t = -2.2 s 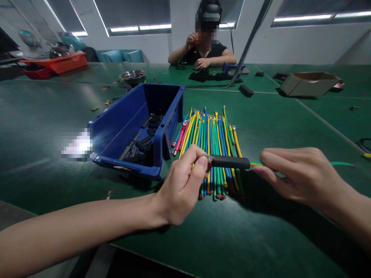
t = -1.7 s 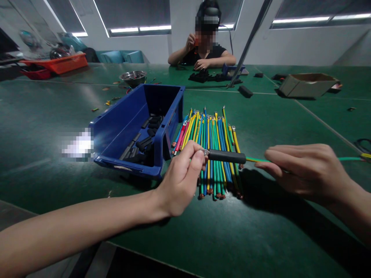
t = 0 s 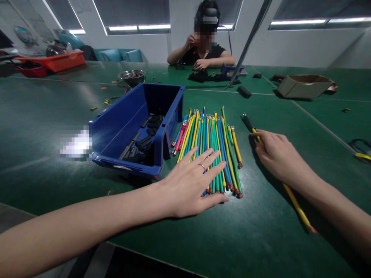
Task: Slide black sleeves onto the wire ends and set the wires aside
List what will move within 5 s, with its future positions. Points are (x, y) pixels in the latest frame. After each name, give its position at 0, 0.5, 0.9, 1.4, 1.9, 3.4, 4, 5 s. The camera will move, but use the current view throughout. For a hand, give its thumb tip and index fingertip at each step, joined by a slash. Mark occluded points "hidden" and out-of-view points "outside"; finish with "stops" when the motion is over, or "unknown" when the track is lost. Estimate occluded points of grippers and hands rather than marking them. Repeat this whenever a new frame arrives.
long green-yellow wire with black sleeve: (277, 170) (276, 170) (285, 167) (295, 170) (298, 173) (305, 176) (305, 173) (331, 165)
right hand: (247, 145)/(249, 135) (255, 144)/(260, 140) (265, 142)/(266, 140) (267, 146)/(272, 140) (268, 146)/(270, 135) (272, 140)/(266, 128) (274, 149)/(282, 145) (307, 150)/(320, 148)

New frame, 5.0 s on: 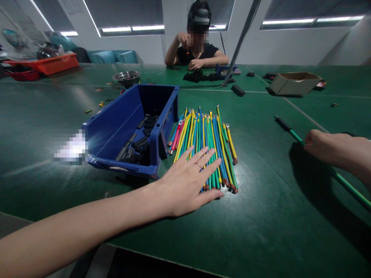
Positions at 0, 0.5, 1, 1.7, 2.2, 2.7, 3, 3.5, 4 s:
long green-yellow wire with black sleeve: (322, 158) (327, 157) (334, 155) (288, 130) stops
short yellow-green wire: (225, 134) (225, 134) (225, 134) (225, 134) (225, 134) (225, 134) (225, 134) (225, 134) (234, 154)

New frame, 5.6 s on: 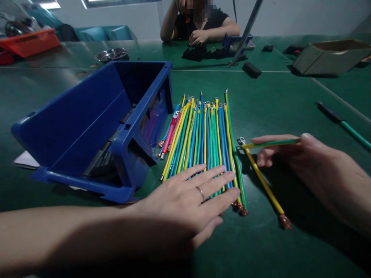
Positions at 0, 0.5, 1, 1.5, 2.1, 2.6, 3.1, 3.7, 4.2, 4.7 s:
short yellow-green wire: (270, 144) (274, 145) (260, 162) (257, 154) (258, 168) (259, 173) (258, 169) (253, 169) stops
medium yellow wire with ring terminal: (263, 181) (263, 181) (245, 178) stops
left hand: (221, 219)/(237, 194) (216, 215)/(238, 194) (220, 214)/(233, 187) (214, 213)/(235, 201) (217, 215)/(234, 202) unknown
right hand: (297, 133)/(259, 149) (264, 157)/(263, 153) (253, 184)/(248, 166) (255, 178)/(245, 158) (252, 192)/(238, 170) (259, 200)/(252, 186) (257, 203)/(254, 187) (254, 207)/(249, 190) (255, 209)/(249, 189) (260, 203)/(245, 185)

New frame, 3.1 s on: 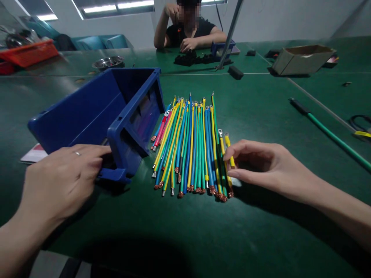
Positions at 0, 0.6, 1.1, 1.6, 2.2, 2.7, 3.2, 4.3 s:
short yellow-green wire: (230, 151) (227, 152) (227, 152) (226, 153) (229, 166) hidden hidden (233, 167)
black sleeve: hidden hidden hidden (199, 219) (187, 170) (185, 167) (186, 168) (187, 170)
right hand: (225, 175)/(226, 165) (223, 178)/(223, 169) (223, 179)/(223, 168) (226, 173)/(219, 164) (241, 173)/(230, 179) unknown

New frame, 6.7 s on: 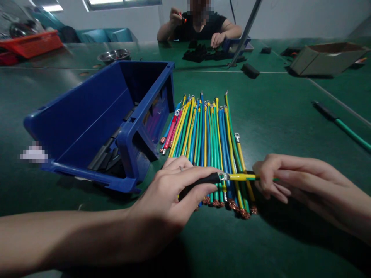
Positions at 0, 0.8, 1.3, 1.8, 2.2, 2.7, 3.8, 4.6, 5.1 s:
short yellow-green wire: (253, 178) (251, 172) (249, 180) (243, 193) (240, 190) (232, 203) (235, 180) stops
black sleeve: (202, 181) (198, 175) (201, 182) (212, 197) (210, 195) (218, 204) (229, 180) stops
left hand: (210, 182)/(225, 178) (205, 177)/(217, 164) (208, 183)/(222, 173) (212, 195)/(218, 203) (210, 194)/(217, 201) (219, 205)/(227, 199) (202, 181)/(212, 174) (202, 174)/(214, 177) (204, 172)/(216, 176)
right hand: (271, 173)/(269, 196) (274, 169)/(265, 188) (268, 174)/(266, 199) (263, 188)/(250, 212) (250, 190)/(251, 206) (252, 204)/(236, 202) (253, 183)/(272, 208) (251, 185)/(265, 212) (250, 183)/(263, 212)

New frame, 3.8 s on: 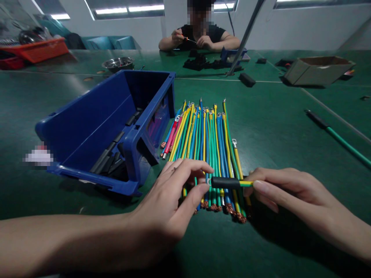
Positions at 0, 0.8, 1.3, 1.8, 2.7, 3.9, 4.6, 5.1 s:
left hand: (200, 184)/(210, 177) (201, 178)/(212, 180) (203, 175)/(214, 179) (203, 177)/(215, 179) (203, 177)/(214, 177) (202, 178)/(215, 180) (202, 176)/(212, 174) (206, 181)/(216, 180)
right hand: (248, 186)/(266, 211) (246, 188)/(260, 215) (245, 187)/(258, 215) (244, 186)/(251, 211) (245, 190)/(217, 179) (248, 193)/(229, 182) (246, 186)/(228, 182) (245, 190)/(227, 179)

